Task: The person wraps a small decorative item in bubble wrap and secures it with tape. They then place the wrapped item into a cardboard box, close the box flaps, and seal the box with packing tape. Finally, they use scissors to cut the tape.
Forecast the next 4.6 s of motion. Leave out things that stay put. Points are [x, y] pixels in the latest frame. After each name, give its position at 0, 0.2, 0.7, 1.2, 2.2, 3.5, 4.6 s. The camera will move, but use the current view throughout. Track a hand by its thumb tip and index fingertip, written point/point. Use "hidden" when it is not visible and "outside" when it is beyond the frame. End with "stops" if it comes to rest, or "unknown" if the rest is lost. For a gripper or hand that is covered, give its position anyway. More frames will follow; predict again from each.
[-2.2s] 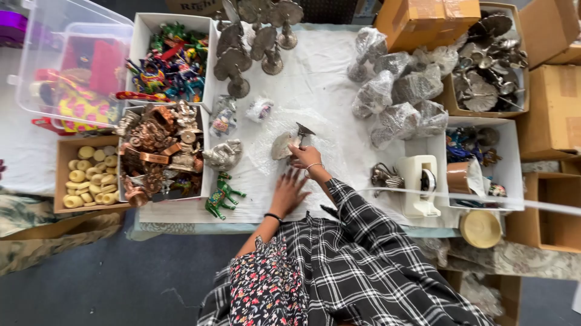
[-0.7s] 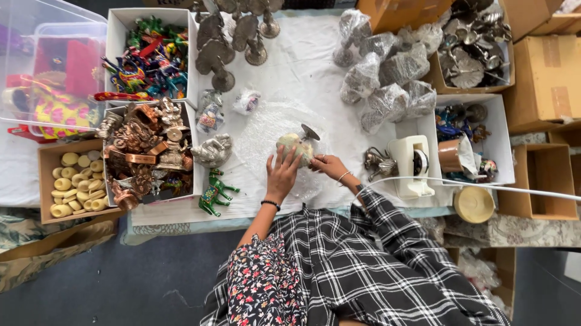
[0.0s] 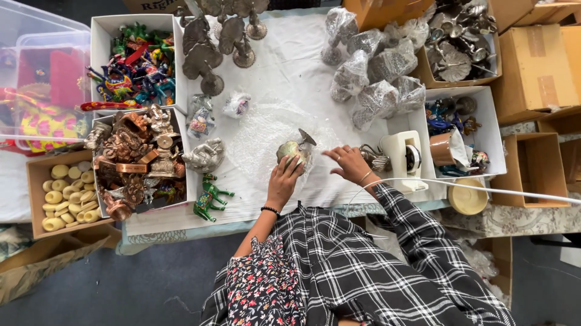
silver metal peacock figurine: [294, 149] [296, 149] [300, 156] [303, 156] [305, 159] [302, 151] [305, 147]
clear bubble wrap sheet: [277, 145] [278, 144] [275, 141] [279, 142] [302, 153] [302, 145] [309, 140]
left hand: [294, 174]/[304, 162] [296, 175]/[301, 166] [296, 179]/[294, 173] [261, 158]/[259, 154] [303, 165]/[311, 146] [299, 159]/[311, 148] [315, 171]/[314, 147]
right hand: [333, 173]/[322, 155] [322, 157]/[321, 153] [307, 143]/[307, 141] [308, 144]/[309, 141] [320, 138]/[312, 145] [327, 144]/[324, 140] [342, 172]/[336, 168]

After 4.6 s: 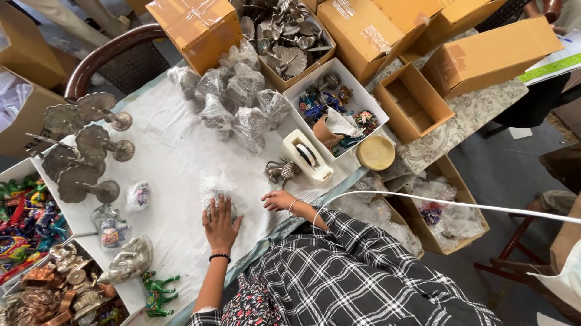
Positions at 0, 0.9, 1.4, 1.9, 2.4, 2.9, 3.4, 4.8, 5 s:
silver metal peacock figurine: [219, 201] [204, 201] [206, 200] [204, 203] [205, 208] [211, 210] [213, 214] [201, 214] [200, 214]
clear bubble wrap sheet: [218, 194] [204, 193] [206, 194] [205, 200] [204, 205] [211, 207] [211, 211] [199, 210] [198, 209]
left hand: [242, 216]/[227, 196] [213, 208]/[210, 194] [215, 207]/[208, 204] [206, 213]/[207, 208] [208, 217]/[206, 203] [222, 224]/[214, 201] [227, 239]/[212, 204] [220, 222]/[204, 209] [220, 223]/[194, 207]
right hand: [266, 201]/[261, 200] [328, 175]/[327, 166] [333, 163]/[330, 155] [327, 171]/[325, 159] [335, 176]/[336, 169] [352, 175]/[354, 173] [243, 206]/[247, 202] [194, 201]/[202, 203] [193, 199]/[203, 201]

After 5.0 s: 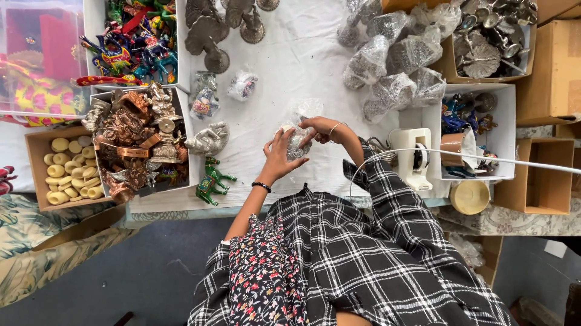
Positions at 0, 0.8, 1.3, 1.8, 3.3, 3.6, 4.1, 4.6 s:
silver metal peacock figurine: [296, 140] [293, 141] [295, 141] [301, 142] [301, 143] [300, 143] [293, 152] [294, 149]
clear bubble wrap sheet: [298, 136] [293, 137] [296, 137] [302, 137] [301, 144] [300, 146] [295, 155] [294, 151]
left hand: [308, 161]/[293, 130] [311, 167]/[298, 135] [312, 169]/[303, 137] [316, 174]/[312, 143] [289, 134]/[283, 135] [284, 135]/[281, 142] [278, 176]/[276, 176] [276, 119]/[286, 115]
right hand: [301, 124]/[304, 131] [298, 121]/[300, 127] [299, 123]/[303, 128] [309, 135]/[312, 142] [337, 159]/[334, 157] [319, 150]/[318, 148] [307, 152]/[309, 153] [309, 151]/[312, 144]

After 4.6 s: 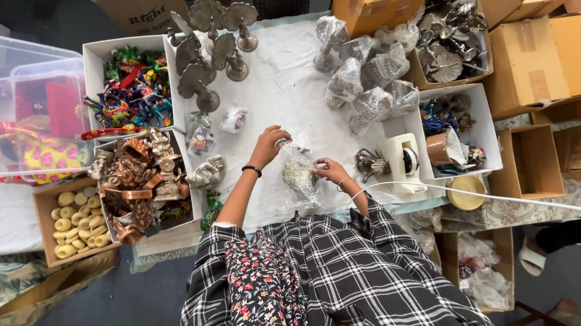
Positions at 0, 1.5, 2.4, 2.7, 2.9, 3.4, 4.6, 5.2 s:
silver metal peacock figurine: [300, 170] [312, 160] [312, 173] [311, 173] [309, 172] [304, 157] [303, 164] [308, 166]
clear bubble wrap sheet: [300, 172] [312, 157] [311, 171] [310, 171] [309, 170] [304, 156] [303, 162] [308, 166]
left hand: [280, 144]/[289, 139] [322, 114]/[316, 113] [297, 144]/[294, 157] [298, 147]/[296, 154] [298, 147]/[297, 152] [287, 150]/[289, 152] [295, 160]/[293, 148] [300, 159]/[302, 157]
right hand: [314, 170]/[315, 164] [322, 114]/[320, 109] [322, 151]/[322, 155] [317, 151]/[317, 156] [318, 150]/[318, 153] [318, 151]/[317, 147] [313, 162]/[312, 159] [318, 162]/[315, 156]

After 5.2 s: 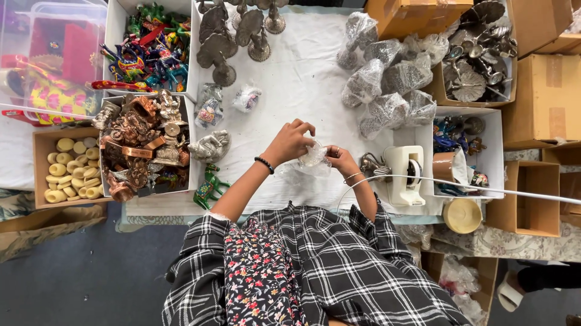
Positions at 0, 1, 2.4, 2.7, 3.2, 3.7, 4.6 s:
silver metal peacock figurine: [312, 158] [316, 162] [312, 155] [313, 156] [309, 156] [306, 151] [316, 147]
clear bubble wrap sheet: [312, 158] [316, 162] [312, 154] [313, 156] [309, 155] [306, 151] [316, 147]
left hand: [306, 150]/[309, 148] [311, 164]/[314, 153] [309, 145]/[310, 138] [306, 148]/[313, 145] [304, 149]/[303, 146] [301, 144]/[301, 140] [312, 137]/[311, 134]
right hand: [323, 156]/[321, 151] [317, 173]/[320, 150] [318, 159]/[320, 150] [317, 155]/[317, 148] [312, 143]/[311, 142] [416, 180]/[414, 178] [424, 202]/[434, 192]

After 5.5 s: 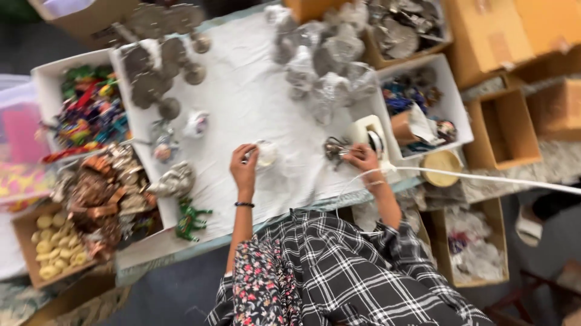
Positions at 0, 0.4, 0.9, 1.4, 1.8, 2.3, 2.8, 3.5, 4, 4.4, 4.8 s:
silver metal peacock figurine: [263, 155] [265, 156] [262, 156] [267, 165] [260, 170] [255, 168] [240, 170] [232, 165] stops
clear bubble wrap sheet: [263, 155] [265, 156] [262, 156] [267, 165] [261, 172] [255, 163] [240, 171] [232, 169] [235, 164] stops
left hand: [257, 151]/[254, 147] [259, 150]/[254, 143] [262, 156]/[251, 138] [249, 164]/[252, 158] [241, 172]/[262, 172] [245, 171]/[244, 162] [231, 174]/[231, 148] [221, 132]/[213, 133] [225, 137]/[236, 142] [225, 136]/[235, 142] [228, 139]/[239, 143]
right hand: [346, 158]/[352, 150] [263, 149]/[268, 135] [262, 144]/[267, 134] [273, 160]/[271, 150] [269, 199]/[263, 194] [283, 169]/[276, 165] [250, 166]/[247, 159] [248, 165]/[246, 159] [236, 139]/[251, 122] [236, 156]/[237, 151] [240, 139]/[239, 141]

